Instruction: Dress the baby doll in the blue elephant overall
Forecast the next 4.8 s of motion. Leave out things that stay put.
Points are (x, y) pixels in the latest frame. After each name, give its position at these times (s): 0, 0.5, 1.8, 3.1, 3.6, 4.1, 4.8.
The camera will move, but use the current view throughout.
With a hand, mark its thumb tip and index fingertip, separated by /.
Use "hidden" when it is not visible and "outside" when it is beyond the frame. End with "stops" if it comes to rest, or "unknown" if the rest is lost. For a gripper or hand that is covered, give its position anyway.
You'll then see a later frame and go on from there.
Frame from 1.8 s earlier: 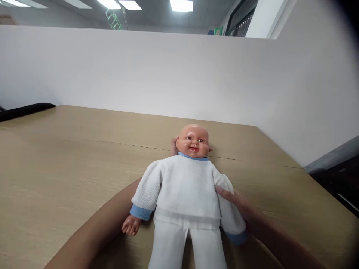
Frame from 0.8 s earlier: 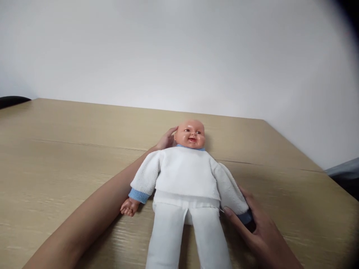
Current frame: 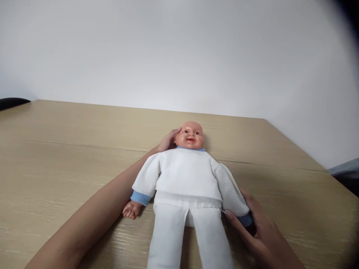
baby doll in white clothes: (188, 192) (188, 191) (188, 188) (187, 185) stops
right hand: (227, 212)/(229, 188) (227, 212)/(229, 189) (227, 208)/(228, 185) outside unknown

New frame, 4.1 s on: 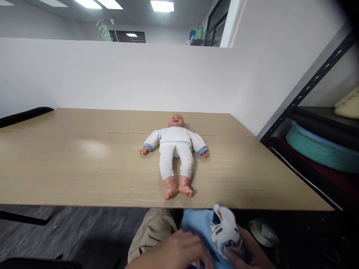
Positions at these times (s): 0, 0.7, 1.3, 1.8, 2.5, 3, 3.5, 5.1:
blue elephant overall: (210, 235) (184, 163) (180, 138) (179, 137) (179, 140) (182, 138) (181, 138) (183, 149)
left hand: outside/(215, 268) (187, 156)/(181, 148) (185, 125)/(182, 119) (176, 129)/(177, 121) (177, 132)/(178, 132) (175, 135)/(169, 132) (175, 137)/(168, 135) (170, 165)/(172, 161)
right hand: (225, 250)/(219, 223) (209, 152)/(217, 144) (194, 117)/(201, 116) (197, 116)/(204, 117) (187, 138)/(184, 134) (186, 138)/(180, 132) (189, 147)/(179, 144) unknown

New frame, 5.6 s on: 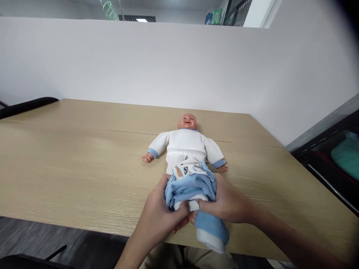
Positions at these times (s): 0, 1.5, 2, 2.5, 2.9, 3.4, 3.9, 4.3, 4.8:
blue elephant overall: (194, 192) (184, 192) (183, 200) (183, 190) (182, 176) (190, 178) (192, 182) (193, 182) (196, 179)
left hand: (186, 198)/(181, 186) (175, 191)/(174, 177) (172, 202)/(172, 192) (169, 190)/(165, 177) (167, 176)/(171, 171) (169, 169)/(169, 155) (194, 176)/(192, 164) (194, 173)/(193, 157) (196, 173)/(198, 173)

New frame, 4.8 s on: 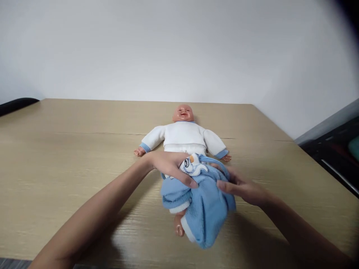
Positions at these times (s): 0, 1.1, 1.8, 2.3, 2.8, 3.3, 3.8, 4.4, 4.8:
blue elephant overall: (199, 196) (203, 195) (206, 192) (203, 186) (203, 183) (207, 196) (209, 209) (209, 206) (207, 200)
left hand: (198, 191)/(201, 188) (185, 213)/(198, 197) (193, 198)/(196, 194) (193, 203)/(203, 194) (214, 201)/(216, 196) (204, 199)/(203, 190) (202, 207)/(198, 190) (207, 215)/(204, 188) (203, 213)/(209, 178)
right hand: (216, 185)/(201, 175) (226, 185)/(204, 178) (233, 195)/(205, 177) (236, 223)/(211, 207) (216, 175)/(230, 192) (220, 204)/(221, 198) (223, 223)/(224, 216) (224, 214)/(215, 205) (218, 209)/(226, 191)

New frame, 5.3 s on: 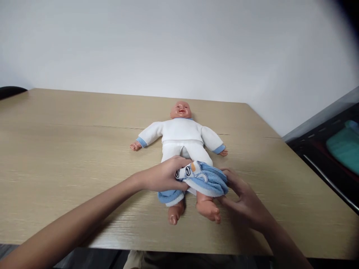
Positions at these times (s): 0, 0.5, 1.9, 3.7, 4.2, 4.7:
baby doll in white clothes: (182, 140) (182, 140) (182, 149) (181, 146) (184, 145) (184, 149)
blue elephant overall: (197, 182) (188, 185) (183, 174) (179, 164) (183, 164) (183, 168)
left hand: (190, 189)/(192, 181) (172, 187)/(176, 171) (166, 152)/(169, 152) (159, 150)/(160, 146) (163, 142)/(163, 143) (161, 152)/(162, 150)
right hand: (213, 192)/(210, 180) (213, 196)/(209, 182) (204, 159)/(196, 156) (203, 163)/(197, 153) (205, 147)/(208, 152) (202, 156)/(200, 149)

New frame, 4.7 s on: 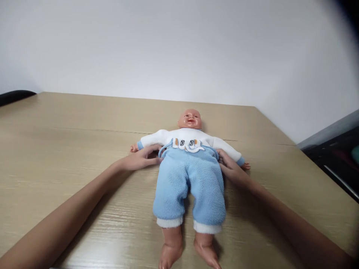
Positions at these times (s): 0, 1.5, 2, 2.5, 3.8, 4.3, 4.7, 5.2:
baby doll in white clothes: (189, 157) (189, 151) (188, 148) (185, 153) (183, 157) stops
blue elephant overall: (188, 178) (190, 171) (187, 167) (184, 172) (184, 175) (181, 175) stops
left hand: (165, 160)/(165, 157) (172, 156)/(171, 151) unknown

